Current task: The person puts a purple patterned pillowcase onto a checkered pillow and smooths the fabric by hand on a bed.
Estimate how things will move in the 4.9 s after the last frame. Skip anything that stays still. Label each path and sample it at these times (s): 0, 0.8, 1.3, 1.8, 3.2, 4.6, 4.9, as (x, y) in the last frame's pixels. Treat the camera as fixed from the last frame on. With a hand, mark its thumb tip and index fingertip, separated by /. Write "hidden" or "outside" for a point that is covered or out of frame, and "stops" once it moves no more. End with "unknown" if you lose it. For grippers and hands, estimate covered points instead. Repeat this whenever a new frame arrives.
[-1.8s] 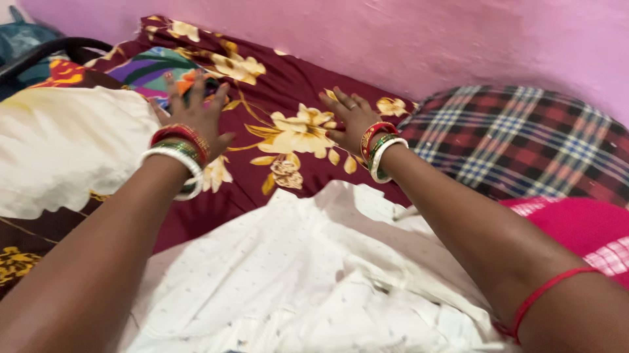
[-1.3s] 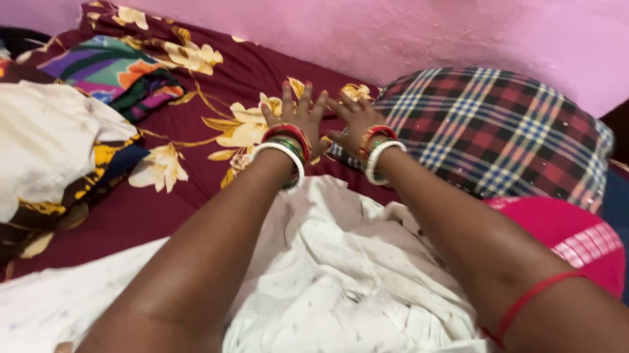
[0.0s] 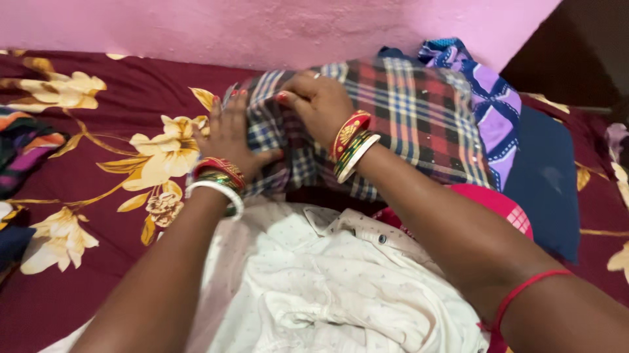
checkered pillow: (364, 127) (286, 162) (143, 223) (145, 222) (119, 190) (142, 207) (142, 207)
left hand: (281, 153)/(242, 88) (184, 166)/(181, 162) outside (116, 225)/(83, 208) (128, 198)/(116, 186) (352, 140)/(342, 97) (376, 158)/(372, 113)
right hand: (281, 96)/(284, 94) (268, 153)/(273, 149) (114, 135)/(126, 138) (191, 186)/(191, 158) (211, 162)/(220, 160) (363, 138)/(364, 112) (374, 156)/(382, 136)

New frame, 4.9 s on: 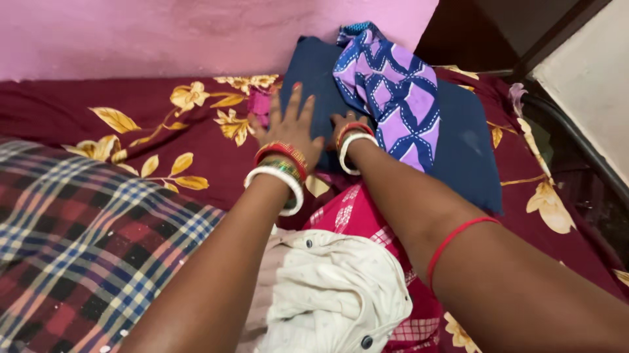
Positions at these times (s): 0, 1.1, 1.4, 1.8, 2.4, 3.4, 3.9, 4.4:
purple patterned pillowcase: (393, 93) (384, 77) (276, 94) (2, 131) outside outside outside outside
left hand: (324, 141)/(312, 93) (280, 146)/(263, 112) (245, 143)/(240, 120) outside outside outside outside outside
right hand: (328, 138)/(333, 115) (340, 98)/(344, 92) (204, 138)/(193, 123) (155, 164)/(98, 100) (93, 241)/(88, 211) outside/(0, 196) (41, 117)/(39, 125) (38, 138)/(41, 141)

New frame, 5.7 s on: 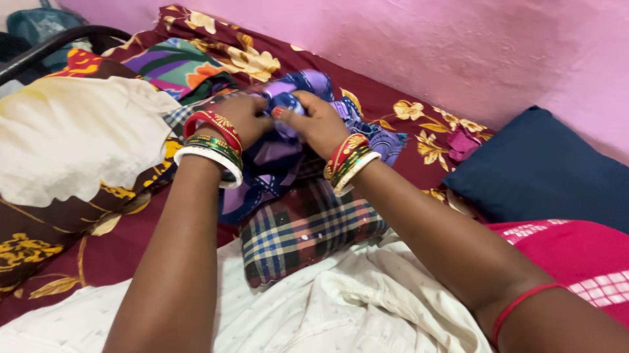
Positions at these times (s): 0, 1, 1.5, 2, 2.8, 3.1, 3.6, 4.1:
purple patterned pillowcase: (290, 132) (252, 84) (258, 116) (254, 112) (243, 134) (238, 128) (228, 141) (194, 71)
left hand: (277, 134)/(266, 111) (203, 57)/(189, 28) (206, 149)/(195, 145) (218, 142)/(214, 133) (155, 104)/(154, 95) (155, 107)/(143, 96) (193, 164)/(178, 154) (86, 65)/(98, 44)
right hand: (277, 111)/(275, 101) (350, 76)/(343, 61) (299, 186)/(295, 166) (286, 164)/(281, 138) (285, 182)/(296, 176) (291, 145)/(296, 127) (263, 168)/(270, 127) (290, 28)/(293, 10)

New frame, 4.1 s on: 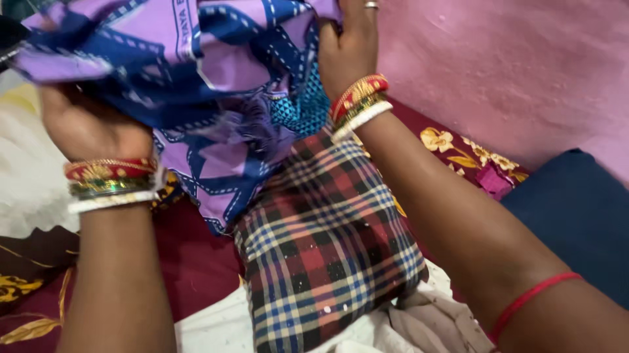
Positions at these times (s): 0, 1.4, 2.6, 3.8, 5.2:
purple patterned pillowcase: (201, 78) (285, 165) (261, 83) (267, 124) (271, 115)
left hand: (56, 70)/(72, 39) (232, 149)/(220, 119) (165, 55)/(151, 34) (232, 127)/(230, 112) (239, 148)/(208, 137)
right hand: (328, 23)/outside (318, 172)/(318, 153) (322, 25)/(321, 12) (313, 133)/(316, 136) (312, 198)/(315, 181)

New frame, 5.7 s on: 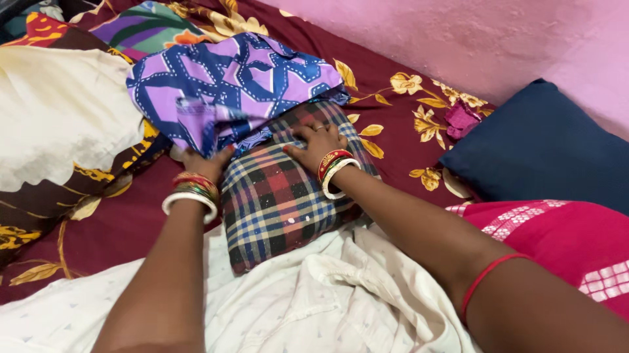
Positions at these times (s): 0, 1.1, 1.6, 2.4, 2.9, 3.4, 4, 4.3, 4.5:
checkered pillow: (285, 172) (284, 177) (278, 168) (289, 188) stops
purple patterned pillowcase: (231, 88) (231, 88) (208, 68) (226, 109) (218, 118) (239, 137) (222, 139) (195, 40) (190, 4)
left hand: (233, 148)/(185, 147) (242, 158)/(188, 159) (200, 126)/(187, 127) (190, 77)/(177, 107) (135, 64)/(138, 61) (212, 163)/(168, 132) (168, 146)/(154, 126) (151, 77)/(122, 35) (163, 66)/(135, 4)
right hand: (283, 150)/(294, 131) (309, 141)/(314, 132) (315, 59)/(322, 56) (245, 127)/(252, 92) (262, 117)/(267, 103) (272, 140)/(275, 124) (283, 132)/(280, 116) (294, 27)/(294, 4) (292, 45)/outside

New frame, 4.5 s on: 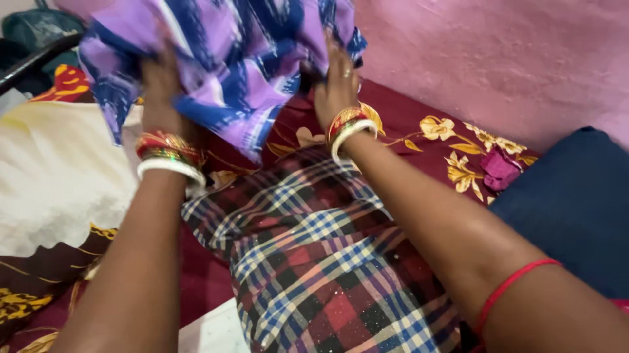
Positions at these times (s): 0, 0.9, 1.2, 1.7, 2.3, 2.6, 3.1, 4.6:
checkered pillow: (324, 255) (324, 255) (324, 255) (324, 255) (325, 278) (342, 310) (341, 321) (337, 266)
purple patterned pillowcase: (226, 59) (247, 126) (227, 94) (234, 136) (231, 124) (262, 128) (273, 136) (244, 176)
left hand: (195, 121)/(172, 62) (192, 156)/(209, 156) (154, 71)/(167, 65) (214, 207)/(207, 205) (204, 181)/(207, 177) (196, 181)/(203, 170) (204, 196)/(218, 185) (183, 181)/(181, 171)
right hand: (327, 94)/(333, 49) (332, 153)/(334, 150) (324, 96)/(318, 85) (330, 170)/(320, 153) (342, 149)/(351, 138) (362, 128)/(355, 125) (369, 123)/(364, 121) (335, 127)/(336, 128)

